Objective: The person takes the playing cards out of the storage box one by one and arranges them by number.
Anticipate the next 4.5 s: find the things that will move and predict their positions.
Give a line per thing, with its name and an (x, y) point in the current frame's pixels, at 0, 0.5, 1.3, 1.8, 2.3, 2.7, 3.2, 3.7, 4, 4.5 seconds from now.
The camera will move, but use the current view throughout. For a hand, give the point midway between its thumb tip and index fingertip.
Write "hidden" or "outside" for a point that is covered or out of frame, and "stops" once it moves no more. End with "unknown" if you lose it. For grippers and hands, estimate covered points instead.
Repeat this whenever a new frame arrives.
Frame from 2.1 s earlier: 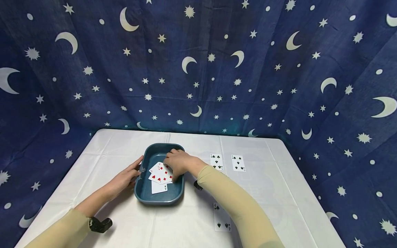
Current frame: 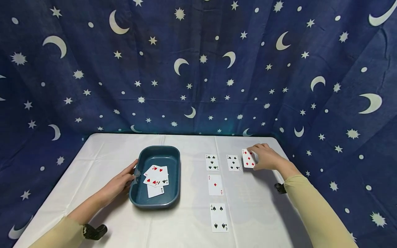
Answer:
five of diamonds card: (249, 158) (254, 162) stops
right hand: (253, 159) (257, 164) (260, 164) (259, 160) (242, 151) (220, 148) (183, 156) (158, 167) (155, 171) (156, 177)

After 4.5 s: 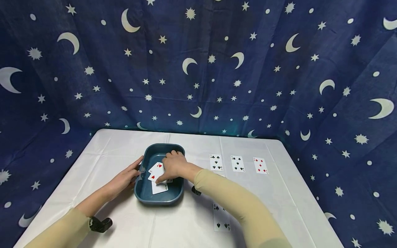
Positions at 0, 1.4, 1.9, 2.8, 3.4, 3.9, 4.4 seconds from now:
four of hearts card: (158, 172) (160, 169) (171, 161) (224, 172) (246, 197) (253, 214) (253, 218)
right hand: (161, 174) (163, 171) (174, 161) (227, 172) (250, 198) (257, 214) (256, 218)

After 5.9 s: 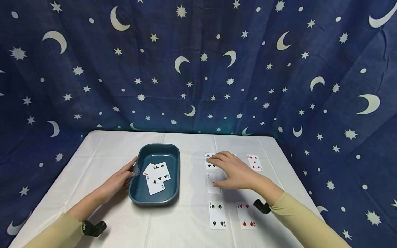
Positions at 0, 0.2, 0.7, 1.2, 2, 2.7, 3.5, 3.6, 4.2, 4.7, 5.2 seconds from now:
four of clubs card: (161, 172) (161, 172) (161, 172) (161, 172) (161, 172) (161, 172) (166, 168) (168, 173) (162, 189) (160, 188) (160, 186)
right hand: (211, 173) (194, 166) (169, 165) (162, 169) (162, 173) (162, 175) (167, 168) (171, 167) (167, 179) (160, 187) (163, 185)

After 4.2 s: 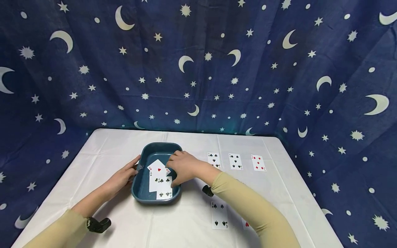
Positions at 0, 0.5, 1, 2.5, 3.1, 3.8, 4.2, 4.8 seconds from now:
four of clubs card: (164, 188) (163, 187) (162, 184) (168, 170) (216, 169) (259, 196) (271, 208) (279, 214)
right hand: (170, 178) (163, 186) (165, 184) (171, 169) (218, 168) (262, 196) (275, 208) (283, 214)

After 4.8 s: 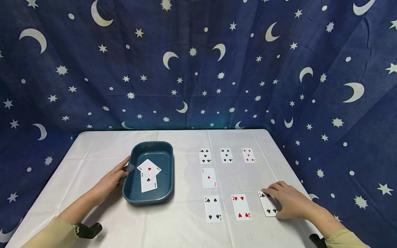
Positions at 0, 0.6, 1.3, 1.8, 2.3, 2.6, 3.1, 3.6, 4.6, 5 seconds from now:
ace of hearts card: (149, 168) (149, 168) (149, 168) (149, 168) (149, 168) (149, 170) (149, 169) (151, 171) (151, 167) (156, 162)
right hand: (272, 203) (269, 199) (222, 171) (181, 159) (156, 166) (152, 168) (148, 169) (149, 171) (151, 167) (157, 162)

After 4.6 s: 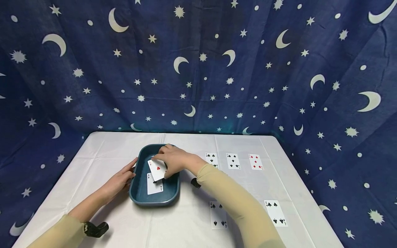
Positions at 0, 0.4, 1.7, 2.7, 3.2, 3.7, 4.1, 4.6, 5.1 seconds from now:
ace of hearts card: (158, 169) (163, 165) (231, 173) (239, 183) stops
right hand: (158, 169) (164, 165) (233, 174) (242, 184) (242, 184) (242, 185) (242, 185) (242, 185) (243, 182)

